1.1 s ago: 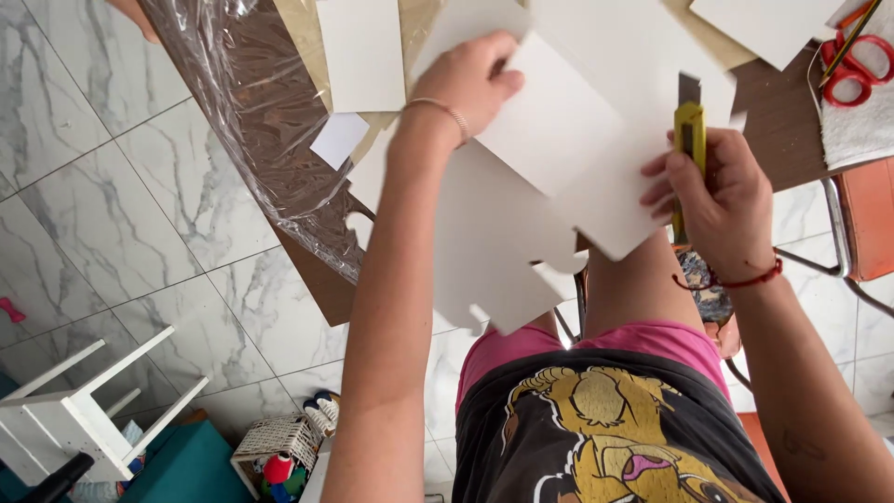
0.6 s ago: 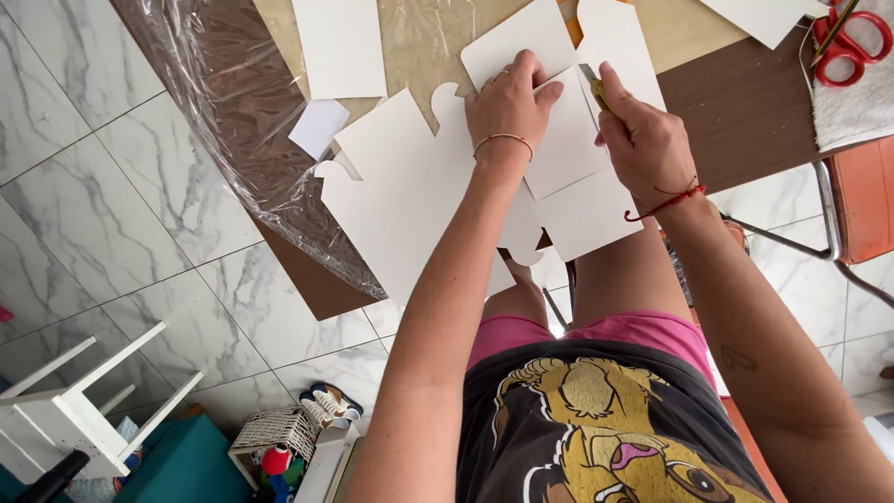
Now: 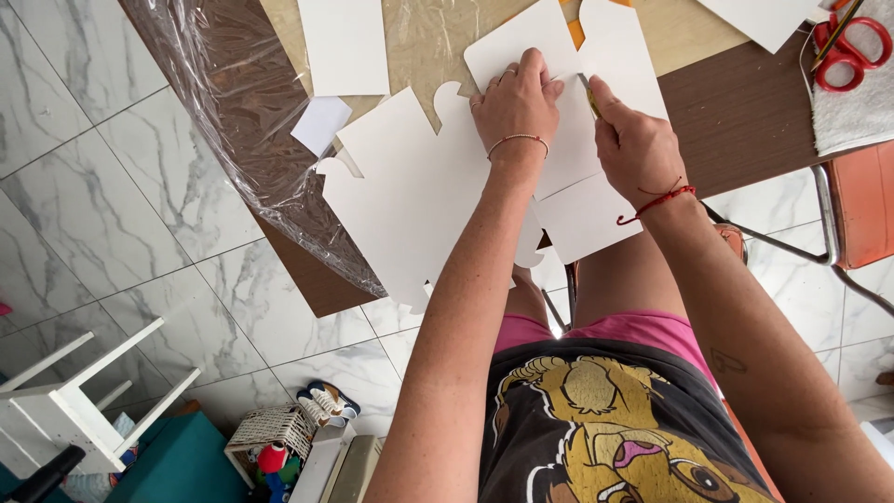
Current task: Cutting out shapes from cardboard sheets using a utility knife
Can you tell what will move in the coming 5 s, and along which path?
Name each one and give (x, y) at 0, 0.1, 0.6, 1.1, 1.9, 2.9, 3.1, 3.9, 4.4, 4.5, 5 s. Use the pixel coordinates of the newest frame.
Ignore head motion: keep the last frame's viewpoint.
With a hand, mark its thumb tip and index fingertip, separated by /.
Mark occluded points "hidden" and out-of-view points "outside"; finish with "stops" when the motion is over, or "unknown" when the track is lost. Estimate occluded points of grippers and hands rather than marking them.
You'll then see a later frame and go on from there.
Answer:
yellow utility knife: (592, 99) (594, 105) (604, 24) (603, 24) (585, 89) (583, 91) (585, 88) (609, 24) (555, 21) (556, 10) (581, 25)
white rectangular cardboard cutout: (559, 137) (559, 137) (559, 137) (559, 137) (559, 137) (559, 137) (559, 137) (561, 129) (563, 135) (596, 161) (577, 179)
left hand: (555, 86)/(538, 89) (555, 86)/(538, 88) (554, 87)/(539, 97) (547, 86)/(532, 93) (546, 87)/(534, 92) (546, 87)/(534, 91) (543, 86)/(533, 89) (545, 88)/(533, 98) (586, 158)/(581, 111) (639, 224)/(621, 127) (593, 222)/(579, 149)
right hand: (610, 121)/(590, 85) (617, 127)/(594, 91) (571, 53)/(615, 43) (590, 55)/(600, 29) (604, 117)/(579, 76) (606, 120)/(576, 79) (608, 120)/(574, 78) (577, 65)/(618, 53) (549, 47)/(552, 51) (553, 35)/(553, 46) (577, 44)/(574, 54)

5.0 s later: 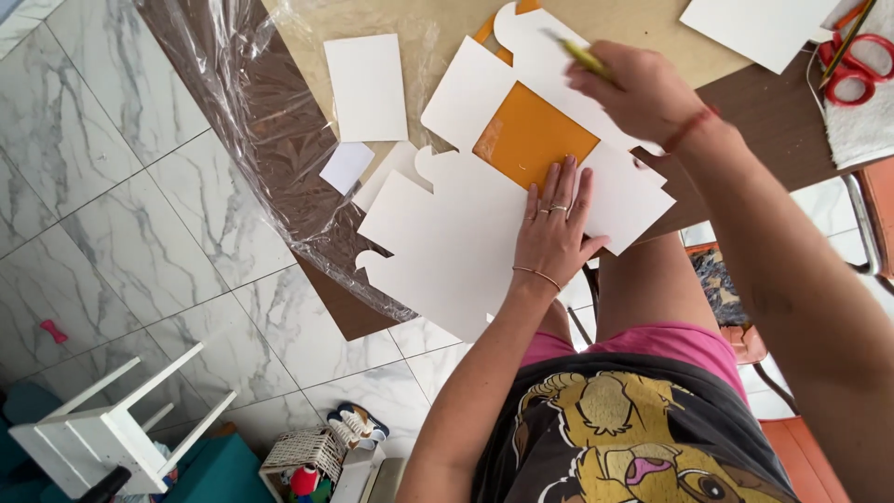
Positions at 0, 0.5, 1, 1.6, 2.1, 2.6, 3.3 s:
yellow utility knife: (583, 57) (652, 149) (646, 158) (639, 134) (631, 129) (688, 91) hidden
large white cardboard box template: (497, 189) (506, 194) (509, 195) (505, 194) (504, 189) (511, 197) outside
white rectangular cardboard cutout: (590, 198) (600, 205) (602, 212) (559, 154) (537, 137) (520, 150) (447, 241)
left hand: (609, 239)/(589, 170) (597, 234)/(562, 127) (583, 249)/(567, 130) (572, 180)/(531, 120) (561, 169)/(515, 129) (539, 182)/(515, 158) (481, 240)/(449, 230)
right hand: (579, 75)/(577, 84) (627, 178)/(648, 183) (630, 178)/(655, 190) (616, 165)/(636, 161) (612, 165)/(631, 156) (641, 132)/(669, 121) outside

